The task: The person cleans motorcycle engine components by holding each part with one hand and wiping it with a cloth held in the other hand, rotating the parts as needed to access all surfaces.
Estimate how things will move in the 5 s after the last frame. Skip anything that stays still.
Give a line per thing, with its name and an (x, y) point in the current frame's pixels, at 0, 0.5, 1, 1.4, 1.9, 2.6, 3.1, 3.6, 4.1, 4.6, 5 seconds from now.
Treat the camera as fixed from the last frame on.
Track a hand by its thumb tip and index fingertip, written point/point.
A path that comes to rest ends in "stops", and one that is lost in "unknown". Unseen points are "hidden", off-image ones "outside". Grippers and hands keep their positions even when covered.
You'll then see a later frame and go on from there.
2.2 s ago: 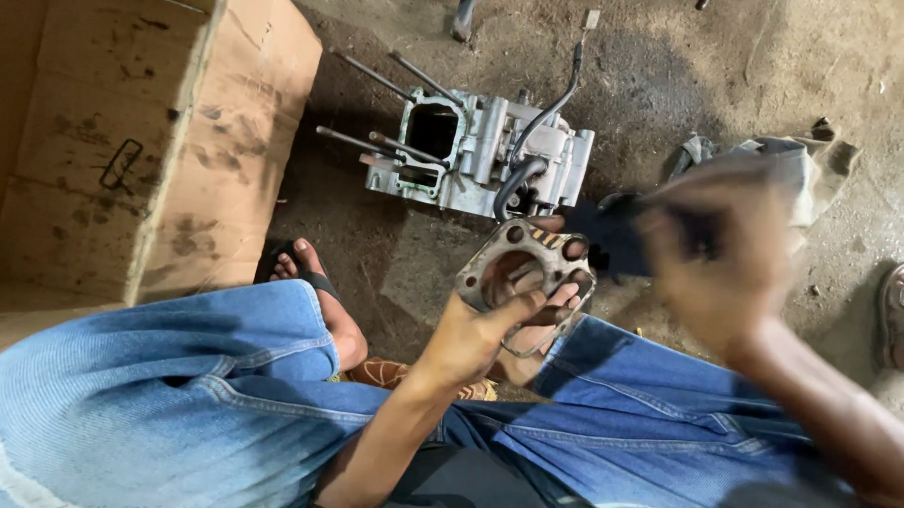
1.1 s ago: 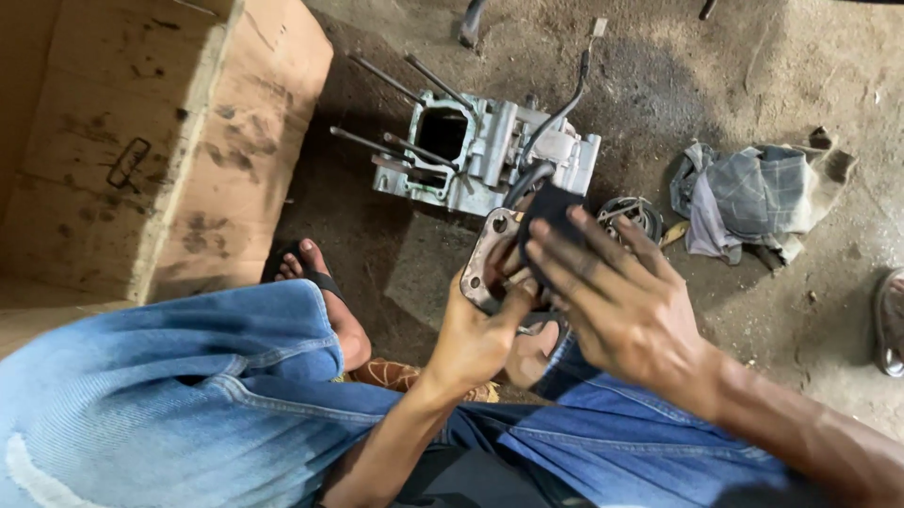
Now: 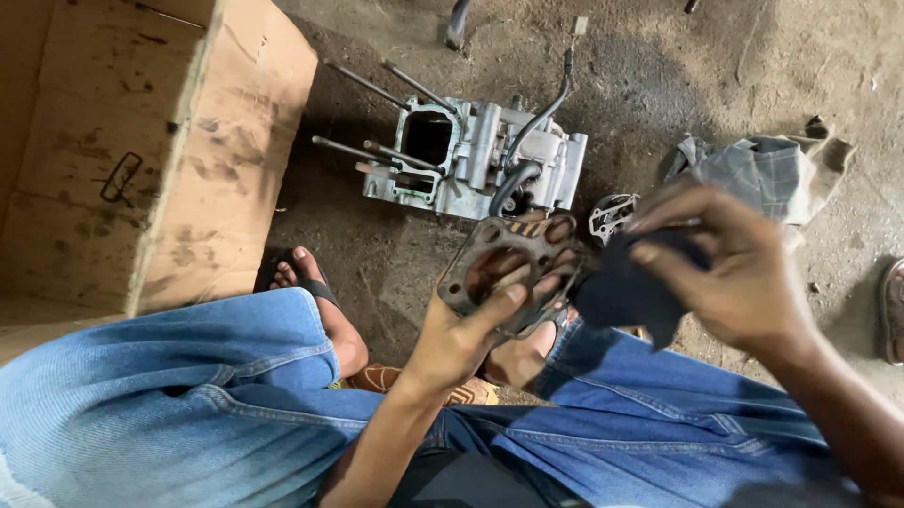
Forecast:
metal engine cylinder block: (508, 274) (521, 290) (520, 291) (526, 291) (529, 295) (531, 293) (529, 291) (530, 293) (531, 292) (532, 290) (534, 299)
dark wiping cloth: (638, 285) (600, 278) (592, 280) (613, 282) (594, 270) (603, 303) (592, 301) (609, 305) (598, 305) (594, 292) (599, 299)
left hand: (521, 293)/(529, 243) (556, 310)/(561, 242) (560, 308)/(561, 244) (561, 313)/(557, 237) (567, 316)/(566, 242) (560, 318)/(559, 246) (559, 321)/(567, 273) (561, 323)/(560, 242) (561, 323)/(559, 234) (562, 320)/(551, 230) (568, 336)/(547, 223)
right hand: (642, 250)/(649, 223) (587, 255)/(596, 239) (567, 271)/(584, 247) (589, 272)/(588, 246) (586, 254)/(592, 242) (573, 292)/(573, 257) (568, 286)/(568, 253) (590, 295)/(577, 251) (572, 300)/(565, 259) (576, 287)/(568, 257) (575, 286)/(561, 256)

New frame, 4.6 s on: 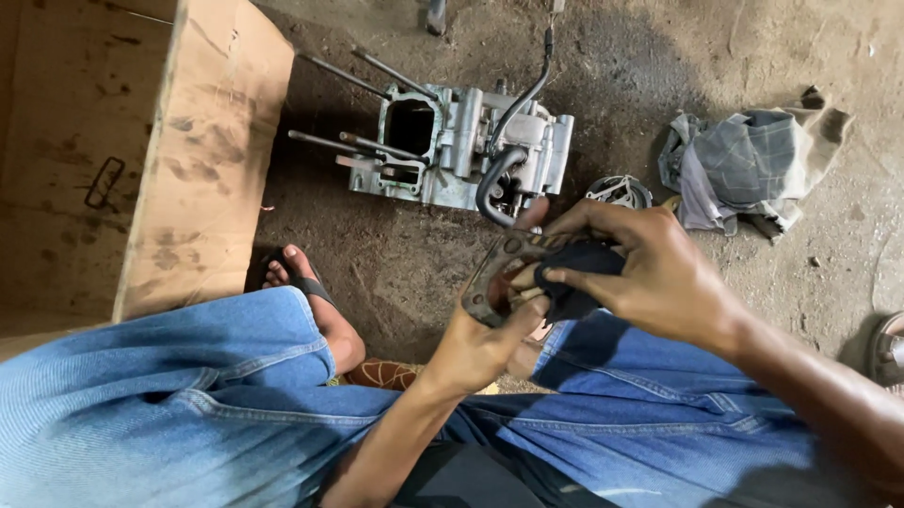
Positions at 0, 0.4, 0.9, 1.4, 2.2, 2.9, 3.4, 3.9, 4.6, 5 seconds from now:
metal engine cylinder block: (514, 278) (517, 287) (513, 297) (522, 300) (527, 298) (514, 290) (519, 302) (523, 325) (533, 322) (524, 322)
dark wiping cloth: (578, 277) (583, 283) (567, 276) (572, 283) (587, 285) (606, 250) (603, 286) (566, 285) (572, 283) (643, 239)
left hand: (547, 307)/(531, 215) (554, 323)/(526, 209) (545, 327)/(519, 206) (555, 330)/(518, 206) (550, 333)/(519, 206) (537, 316)/(522, 208) (504, 329)/(533, 297) (527, 344)/(558, 296) (549, 339)/(579, 292) (525, 345)/(575, 285)
right hand: (558, 273)/(550, 242) (558, 271)/(543, 242) (553, 265)/(536, 244) (551, 257)/(540, 247) (565, 262)/(542, 237) (614, 199)/(619, 189) (585, 274)/(576, 245) (537, 280)/(532, 262) (538, 272)/(540, 260) (618, 213)/(624, 190)

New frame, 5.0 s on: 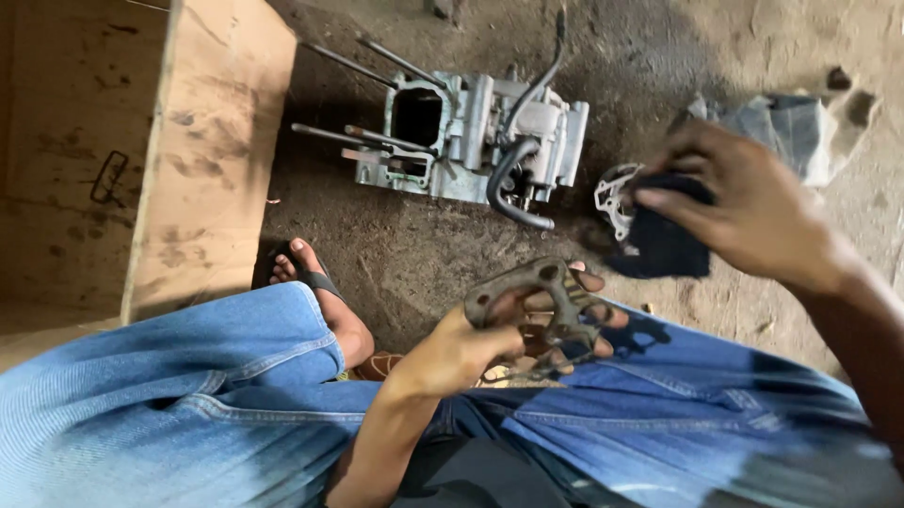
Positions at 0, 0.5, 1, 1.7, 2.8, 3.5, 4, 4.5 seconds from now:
dark wiping cloth: (662, 230) (624, 286) (600, 269) (599, 269) (588, 253) (590, 255) (587, 252) (588, 270)
left hand: (538, 340)/(591, 278) (544, 325)/(581, 288) (563, 334)/(583, 265) (565, 328)/(580, 264) (564, 329)/(575, 255) (573, 328)/(584, 256) (571, 331)/(578, 259) (564, 333)/(578, 257)
right hand: (636, 202)/(643, 178) (591, 277)/(572, 237) (577, 277)/(568, 259) (580, 272)/(573, 253) (576, 271)/(567, 254) (573, 272)/(570, 253) (574, 266)/(566, 251) (571, 268)/(561, 244)

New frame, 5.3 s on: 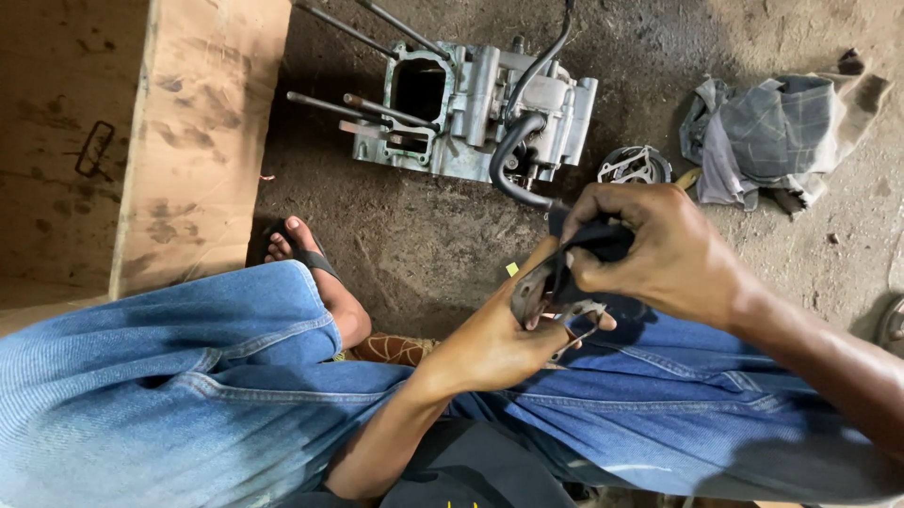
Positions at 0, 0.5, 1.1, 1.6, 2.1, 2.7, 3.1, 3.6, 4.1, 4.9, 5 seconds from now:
left hand: (572, 327)/(588, 247) (575, 328)/(589, 247) (576, 330)/(589, 253) (573, 329)/(587, 245) (576, 329)/(589, 255) (578, 328)/(585, 241) (577, 319)/(574, 222) (583, 323)/(588, 236) (567, 323)/(580, 237) stops
right hand: (580, 262)/(579, 246) (588, 262)/(580, 240) (587, 266)/(581, 242) (583, 267)/(582, 241) (585, 263)/(581, 241) (588, 259)/(580, 240) (595, 254)/(588, 225) (585, 253)/(580, 239) stops

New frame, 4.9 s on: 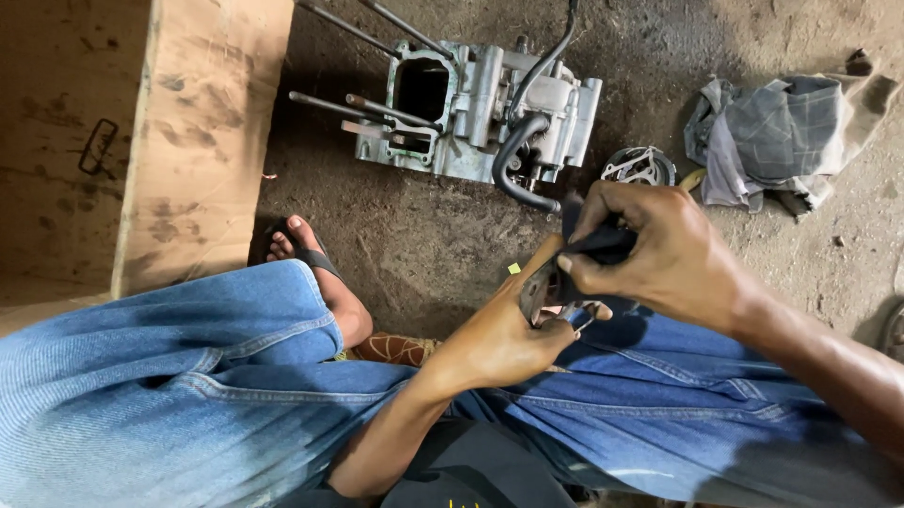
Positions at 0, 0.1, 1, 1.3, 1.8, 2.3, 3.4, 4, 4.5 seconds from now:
metal engine cylinder block: (551, 296) (552, 292) (566, 316) (562, 309) (559, 309) (562, 318) (555, 309) (552, 304) (549, 304)
dark wiping cloth: (597, 244) (595, 235) (604, 273) (623, 272) (618, 271) (604, 275) (599, 268) (602, 260) (595, 262)
left hand: (574, 324)/(581, 242) (579, 320)/(581, 236) (577, 336)/(607, 309) (583, 337)/(611, 300) (573, 339)/(600, 304) (577, 338)/(610, 293) (571, 335)/(594, 303) (573, 325)/(590, 274) (571, 322)/(582, 250)
right hand: (581, 259)/(588, 244) (584, 255)/(588, 240) (576, 277)/(587, 264) (599, 271)/(586, 248) (592, 259)/(592, 233) (582, 273)/(578, 241) (580, 274)/(586, 252) (588, 264)/(600, 255) (575, 272)/(584, 260)

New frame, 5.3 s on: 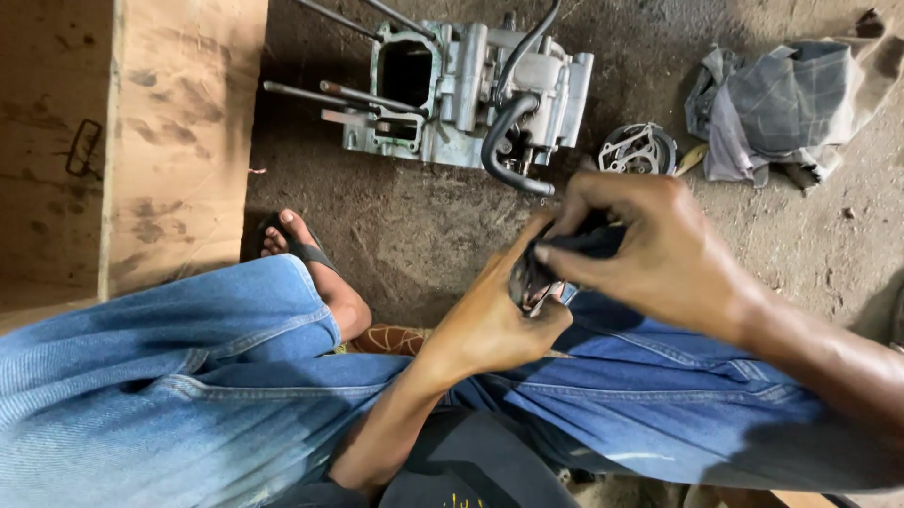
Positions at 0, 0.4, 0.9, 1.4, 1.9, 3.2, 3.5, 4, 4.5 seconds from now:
metal engine cylinder block: (537, 286) (542, 279) (542, 277) (537, 276) (536, 274) (532, 290) (539, 288) (556, 314) (573, 338)
dark wiping cloth: (581, 244) (582, 231) (584, 231) (582, 230) (579, 229) (565, 253) (597, 251) (553, 264) (559, 283)
left hand: (559, 306)/(553, 209) (556, 306)/(556, 211) (558, 302)/(558, 207) (556, 297)/(547, 203) (557, 292)/(551, 204) (560, 303)/(557, 227) (565, 310)/(577, 232) (558, 336)/(581, 313) (577, 349)/(612, 324)
right hand: (558, 256)/(568, 241) (565, 241)/(578, 234) (562, 240)/(569, 228) (559, 233)/(572, 226) (558, 232)/(570, 226) (542, 263)/(548, 248) (572, 238)/(570, 213) (538, 270)/(536, 255) (549, 286)/(541, 269)

